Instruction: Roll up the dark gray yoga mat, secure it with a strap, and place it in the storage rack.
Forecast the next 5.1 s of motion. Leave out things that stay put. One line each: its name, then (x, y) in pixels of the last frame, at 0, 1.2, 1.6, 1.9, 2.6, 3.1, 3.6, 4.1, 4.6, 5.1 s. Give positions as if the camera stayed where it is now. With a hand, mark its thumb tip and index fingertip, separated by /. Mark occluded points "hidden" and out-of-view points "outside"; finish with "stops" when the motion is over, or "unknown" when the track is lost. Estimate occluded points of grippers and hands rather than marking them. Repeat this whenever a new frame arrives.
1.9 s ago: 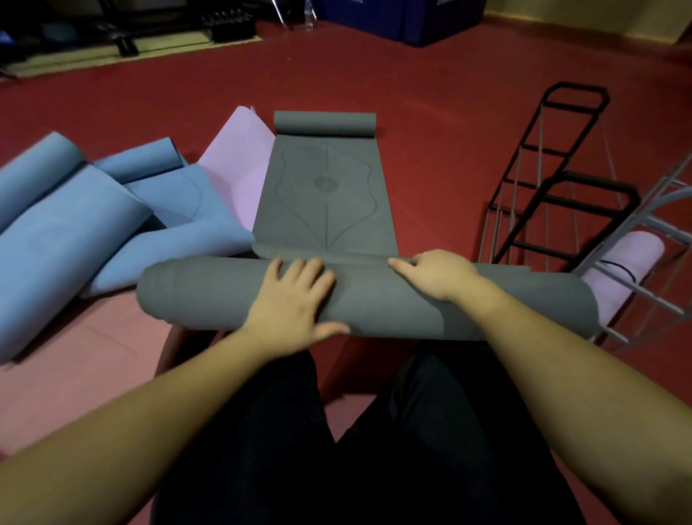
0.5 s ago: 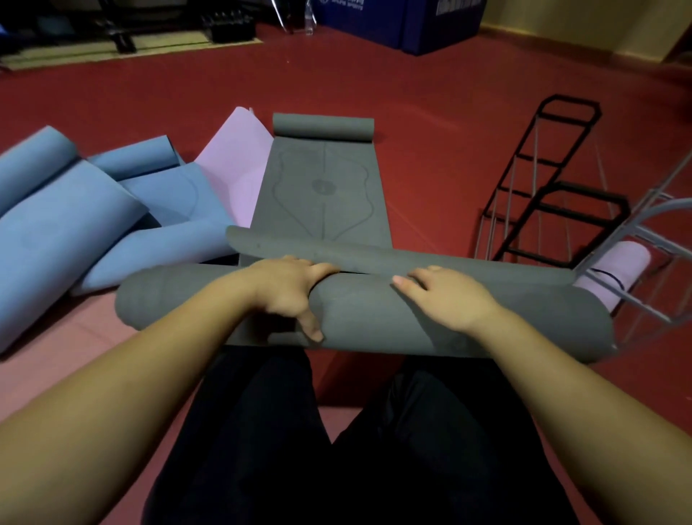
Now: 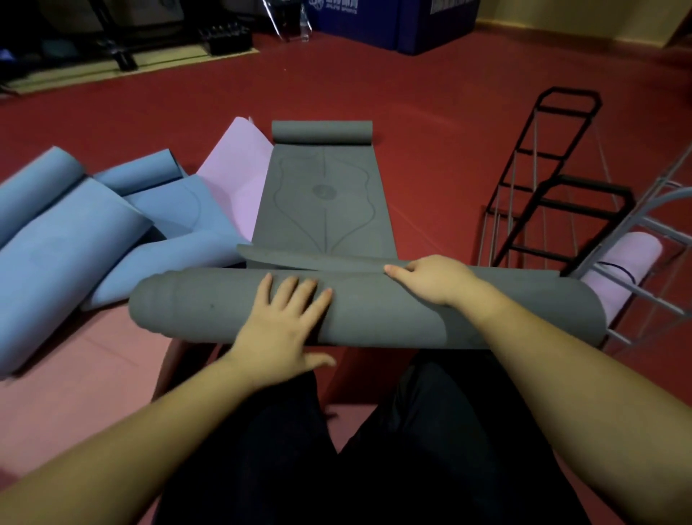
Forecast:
dark gray yoga mat: (368, 306) (367, 312) (365, 305) (364, 303) (364, 302) (359, 299) (383, 209) (339, 199) (330, 293) (334, 299)
left hand: (323, 363)/(321, 292) (324, 353)/(331, 276) (336, 272)/(331, 276) (336, 262)/(332, 269) (376, 247)/(354, 258) (373, 250)/(343, 264) (339, 173)/(339, 197) (302, 203)/(327, 205) (291, 201)/(303, 219) (292, 222)/(299, 221)
right hand: (385, 265)/(404, 278) (415, 252)/(416, 240) (418, 242)/(426, 244) (423, 263)/(428, 264) (411, 264)/(410, 265) (412, 344)/(395, 343) (441, 216)/(415, 194) (387, 204)/(372, 199) (364, 189)/(351, 202) (364, 208)/(355, 215)

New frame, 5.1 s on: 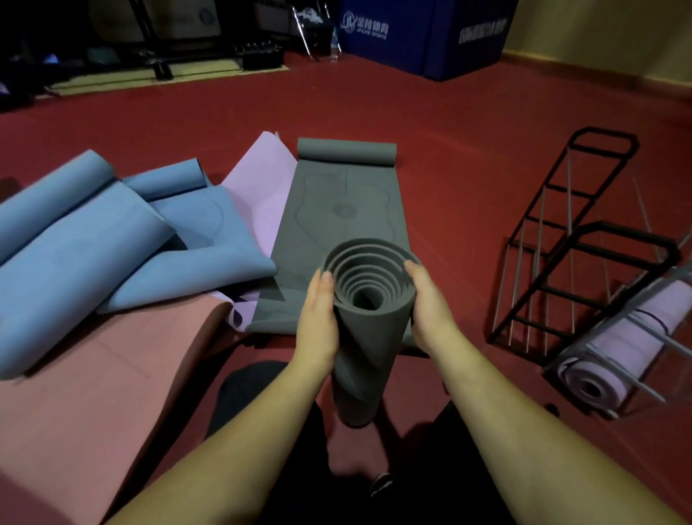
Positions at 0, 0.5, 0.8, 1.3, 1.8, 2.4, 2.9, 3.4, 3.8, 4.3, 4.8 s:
dark gray yoga mat: (365, 341) (367, 340) (373, 336) (381, 342) (427, 307) (509, 300) (526, 305) (519, 307) (507, 303) (443, 312) (394, 337)
black elastic strap: hidden hidden hidden hidden hidden (512, 417) (498, 439) (500, 448) (497, 390) (507, 243) (426, 249)
left hand: (330, 260)/(334, 256) (336, 282)/(338, 271) (340, 235)/(354, 236) (353, 269)/(367, 264) (450, 325)/(392, 265) (536, 312)/(502, 259) (554, 318)/(519, 268) (543, 318)/(511, 265) (527, 315)/(497, 259) (458, 323)/(418, 261) (428, 312)/(368, 247)
right hand: (404, 251)/(390, 252) (387, 271)/(383, 268) (409, 242)/(385, 251) (397, 269)/(390, 269) (454, 254)/(440, 254) (520, 400)/(514, 405) (478, 449)/(484, 434) (473, 458)/(477, 452) (500, 398)/(500, 397) (501, 253)/(498, 253) (425, 256)/(421, 255)

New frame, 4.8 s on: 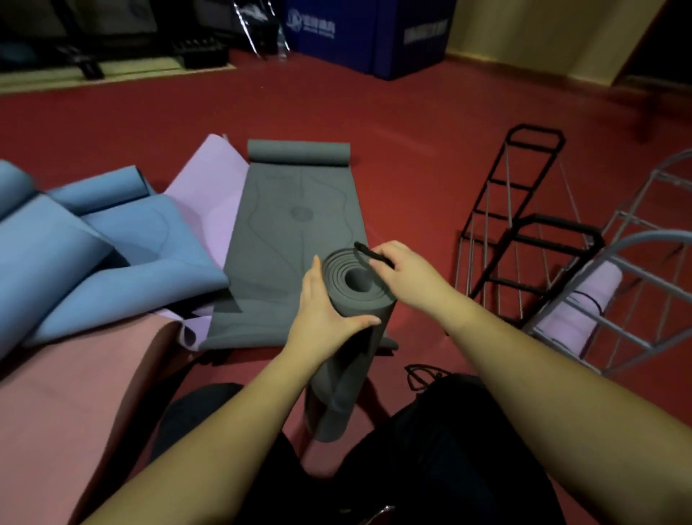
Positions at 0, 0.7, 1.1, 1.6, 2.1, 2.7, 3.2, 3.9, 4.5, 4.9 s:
dark gray yoga mat: (346, 349) (328, 370) (326, 358) (330, 356) (331, 354) (327, 358) (330, 341) (334, 314) stops
black elastic strap: (373, 255) (317, 290) (339, 300) (332, 320) (328, 328) (328, 350) (330, 355) (334, 341) (329, 348) (333, 352)
left hand: (378, 320)/(314, 257) (361, 338)/(312, 272) (355, 325)/(304, 270) (348, 321)/(299, 278) (285, 302)/(293, 287) (269, 274)/(307, 273) (288, 293)/(302, 298) (302, 296)/(310, 299) (309, 322)/(317, 325) (309, 319)/(318, 324)
right hand: (373, 262)/(370, 261) (328, 303)/(334, 302) (381, 322)/(379, 341) (386, 309)/(373, 316) (386, 286)/(378, 299) (372, 265)/(347, 265) (383, 296)/(369, 299) (368, 298)/(359, 303) (354, 325)/(347, 323) (358, 323)/(349, 334)

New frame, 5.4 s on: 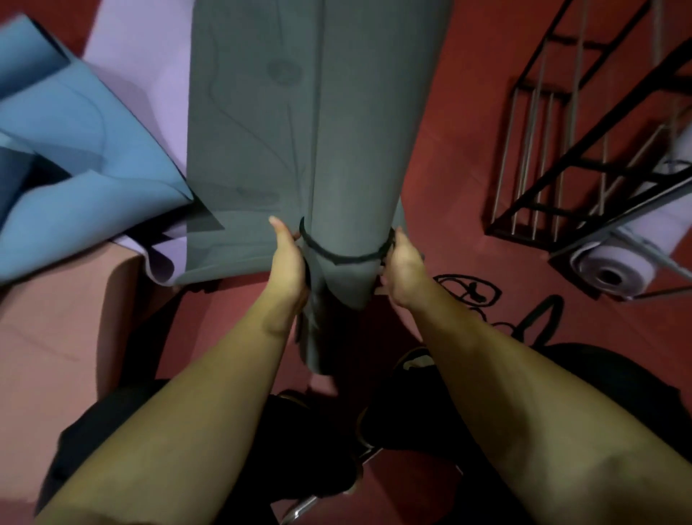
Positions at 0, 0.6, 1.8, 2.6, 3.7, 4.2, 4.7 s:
dark gray yoga mat: (351, 211) (420, 285) (443, 293) (455, 273) (484, 237) (500, 198) (495, 198)
black elastic strap: (346, 259) (451, 215) (461, 260) (454, 258) (487, 220) (504, 176) (498, 179)
left hand: (278, 213)/(317, 229) (481, 316)/(425, 250) (470, 282)/(445, 268) (482, 281)/(441, 256) (458, 239)/(455, 252) (492, 176)/(486, 166) (483, 170)/(477, 167)
right hand: (397, 223)/(374, 236) (490, 272)/(436, 305) (473, 267)/(457, 287) (462, 266)/(457, 281) (479, 266)/(480, 268) (493, 253)/(480, 263) (488, 275)/(469, 275)

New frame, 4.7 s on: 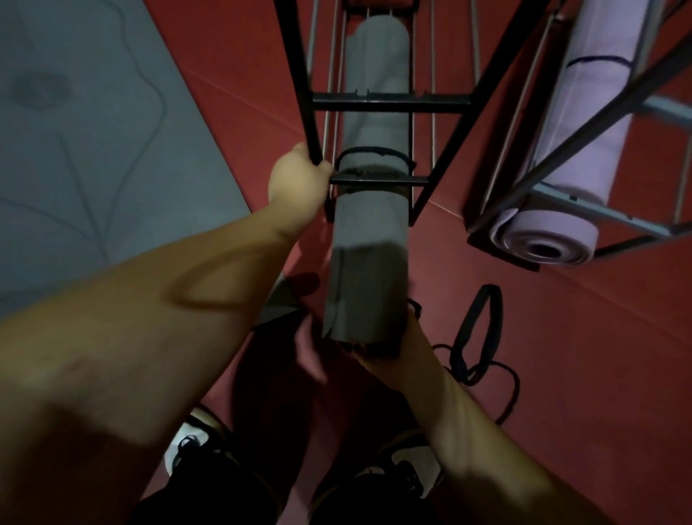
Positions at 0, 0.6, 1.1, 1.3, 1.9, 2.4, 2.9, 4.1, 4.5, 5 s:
dark gray yoga mat: (373, 184) (371, 143) (375, 115) (383, 117) (385, 111) stops
dark gray yoga mat with line pattern: (59, 124) (59, 124) (59, 124) (59, 124) (59, 124) (59, 124) (70, 137) outside (57, 213) (66, 236)
black elastic strap: (374, 150) (372, 101) (378, 74) (386, 81) stops
left hand: (322, 161)/(316, 156) (327, 170)/(325, 176) (323, 185)/(329, 189) (331, 186)/(335, 193) (209, 302)/(202, 310) outside (36, 431)/(57, 413) unknown
right hand: (394, 300)/(372, 304) (410, 254)/(390, 251) (408, 226)/(394, 216) (416, 229)/(395, 221) (322, 303)/(316, 331) (163, 382)/(182, 361) (184, 361)/(187, 347) unknown

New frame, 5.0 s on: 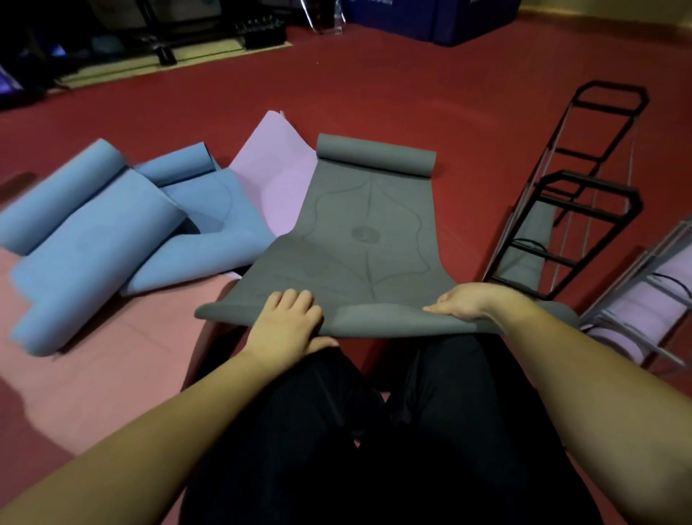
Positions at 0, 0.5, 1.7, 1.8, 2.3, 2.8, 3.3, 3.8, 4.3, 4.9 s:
dark gray yoga mat with line pattern: (365, 241) (366, 239) (365, 254) (365, 254) (365, 252) (365, 251) (366, 251) (366, 249) (368, 252) (367, 258)
left hand: (332, 337)/(301, 325) (334, 324)/(305, 325) (309, 303)/(294, 320) (309, 302)/(294, 322) (316, 307)/(302, 314) (322, 307)/(305, 317) (314, 313)/(289, 329) (313, 281)/(298, 303) (315, 281)/(303, 289) (319, 300)/(306, 306)
right hand: (424, 308)/(440, 315) (438, 313)/(459, 328) (435, 314)/(452, 332) (435, 313)/(451, 330) (423, 307)/(451, 324) (438, 323)/(463, 335) (434, 298)/(449, 316) (439, 308)/(463, 325) (442, 288)/(449, 303) (437, 299)/(460, 316)

